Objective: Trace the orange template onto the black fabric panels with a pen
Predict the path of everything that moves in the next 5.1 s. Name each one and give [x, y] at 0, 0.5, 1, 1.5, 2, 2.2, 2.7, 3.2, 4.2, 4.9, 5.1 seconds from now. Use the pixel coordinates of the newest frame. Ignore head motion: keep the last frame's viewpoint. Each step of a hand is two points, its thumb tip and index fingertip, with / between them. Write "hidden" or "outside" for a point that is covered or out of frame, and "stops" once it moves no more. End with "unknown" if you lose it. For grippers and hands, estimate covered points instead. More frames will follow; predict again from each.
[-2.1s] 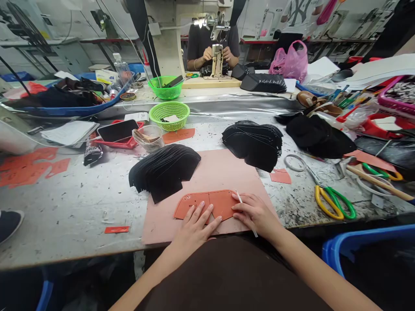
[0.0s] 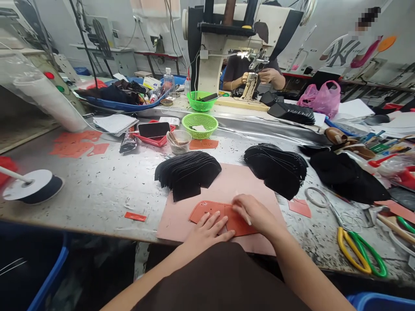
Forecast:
orange template: [224, 217] [261, 171] [275, 181] [231, 207] [225, 214] [224, 215] [223, 214] [223, 213] [219, 215] [220, 215] [222, 217]
white pen: [242, 208] [290, 184] [300, 210] [256, 196] [258, 227] [259, 231] [258, 231] [267, 213] hidden [233, 207] [249, 214]
black fabric panel: hidden [261, 183] [278, 167] stops
black fabric panel: [189, 175] [188, 170] [217, 193] [213, 219] hidden hidden hidden hidden hidden hidden hidden
left hand: [223, 244]/[233, 232] [189, 194]/[193, 182] [202, 208]/[208, 195] [202, 219]/[208, 185] [206, 222]/[209, 211] [206, 222]/[209, 211] [225, 243]/[236, 232] [223, 241]/[235, 230] [226, 240]/[237, 231] [223, 244]/[235, 233] [218, 225]/[224, 212]
right hand: [234, 206]/[232, 205] [278, 182]/[279, 186] [295, 195]/[291, 195] [248, 199]/[249, 196] [246, 229]/[246, 224] [247, 228]/[246, 226] [248, 227]/[245, 226] [265, 203]/[258, 208] [211, 200]/[209, 205] [222, 201]/[219, 204] [242, 221]/[243, 215]

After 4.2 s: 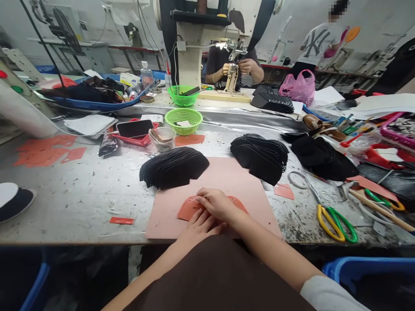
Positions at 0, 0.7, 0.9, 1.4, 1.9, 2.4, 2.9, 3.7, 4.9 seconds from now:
orange template: [209, 210] [210, 210] [211, 212] [260, 155] [259, 169] [215, 206] [217, 207] [214, 205] [215, 210]
white pen: hidden [220, 200] [236, 205] [276, 171] [285, 192] [242, 197] [251, 213] [249, 196] hidden
black fabric panel: hidden hidden hidden [256, 169] [264, 157] stops
black fabric panel: [175, 168] [175, 168] [175, 168] [174, 166] [218, 207] [218, 217] hidden hidden hidden
left hand: [217, 233]/[227, 223] [215, 237]/[225, 226] [208, 220]/[213, 206] [174, 181]/[182, 174] [204, 194]/[211, 198] [197, 221]/[203, 210] [199, 218]/[203, 211] [222, 233]/[228, 216] [223, 231]/[230, 220]
right hand: [198, 196]/[197, 202] [210, 195]/[206, 199] [230, 213]/[231, 207] [278, 171]/[272, 168] [281, 181]/[279, 180] [236, 199]/[234, 197] [242, 215]/[241, 211] [244, 190]/[242, 195] [193, 198]/[193, 204]

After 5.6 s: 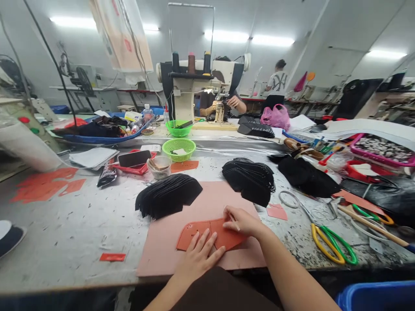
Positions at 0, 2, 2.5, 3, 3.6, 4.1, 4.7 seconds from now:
orange template: [211, 234] [217, 219] [219, 219] [220, 222] [231, 203] [225, 212] [205, 232]
white pen: [233, 219] [241, 220] [242, 219] [243, 221] [254, 211] [253, 213] [237, 237]
black fabric panel: [169, 196] [169, 196] [169, 196] [169, 196] [188, 198] [204, 233] hidden
right hand: [226, 226]/[226, 222] [236, 212]/[236, 213] [235, 212]/[236, 215] [235, 216]/[236, 219] [247, 204]/[246, 206] [241, 209]/[243, 210] [228, 241]/[226, 234]

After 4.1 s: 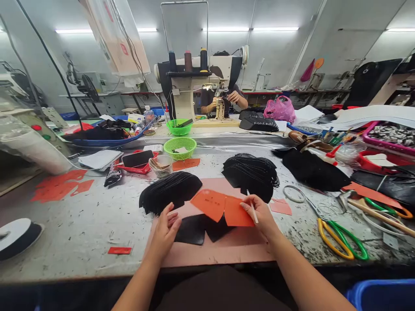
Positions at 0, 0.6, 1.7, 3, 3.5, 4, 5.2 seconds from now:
orange template: [224, 207] [206, 227] [206, 226] [204, 229] [202, 229] [228, 186] [212, 228]
white pen: [252, 207] [237, 232] [244, 226] hidden [210, 214] [252, 193] [243, 235]
black fabric panel: [204, 228] hidden hidden hidden hidden [230, 196] [252, 176]
left hand: [180, 219]/[176, 202] [188, 239]/[192, 230] [218, 258]/[221, 238] [214, 251]/[221, 236] [214, 255]/[218, 237] [168, 204]/[175, 196] [196, 240]/[198, 229]
right hand: [240, 203]/[243, 205] [229, 235]/[226, 229] [232, 220]/[227, 219] [184, 216]/[185, 222] [205, 212]/[201, 215] [245, 193]/[246, 196] [235, 234]/[234, 229]

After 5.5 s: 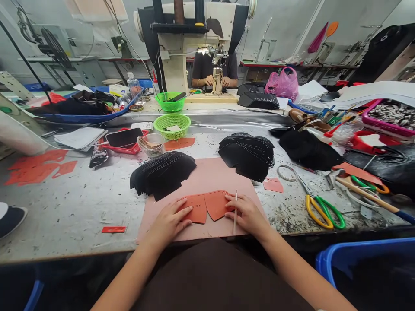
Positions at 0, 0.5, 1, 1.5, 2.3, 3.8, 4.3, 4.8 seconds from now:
orange template: [205, 206] [204, 205] [204, 205] [205, 205] [204, 206] [204, 214] [201, 210] [238, 156]
white pen: [235, 213] [235, 213] [231, 190] hidden hidden hidden [224, 196] [258, 169]
black fabric panel: hidden hidden hidden hidden hidden hidden [194, 225] [238, 169]
black fabric panel: [164, 175] [164, 175] [164, 175] [164, 175] [164, 175] [164, 175] [164, 175] [176, 176]
left hand: [189, 219]/[190, 208] [213, 232]/[218, 213] [210, 227]/[218, 213] [210, 226]/[218, 213] [210, 228]/[219, 213] [201, 222]/[199, 212] [161, 193]/[157, 180] [163, 188]/[166, 184]
right hand: [227, 213]/[226, 209] [228, 211]/[225, 209] [224, 187]/[224, 193] [223, 185]/[222, 191] [182, 196]/[182, 202] unknown

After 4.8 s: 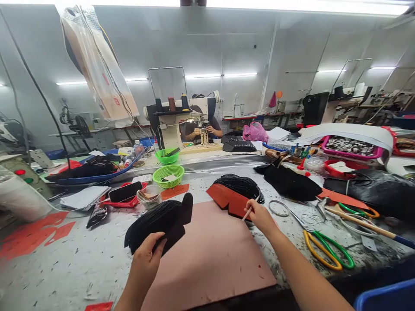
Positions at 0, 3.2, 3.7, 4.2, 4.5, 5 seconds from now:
orange template: [230, 200] [195, 262] [195, 263] [197, 268] [198, 268] [202, 270]
white pen: [250, 210] [226, 251] [226, 253] [223, 256] [224, 253] [236, 265]
black fabric panel: [232, 213] [236, 204] stops
black fabric panel: [175, 226] hidden hidden hidden [197, 288] hidden
right hand: [246, 211]/[247, 212] [222, 259]/[218, 258] [221, 258]/[218, 258] [223, 258]/[219, 257] [222, 251]/[219, 250] [231, 278]/[228, 269]

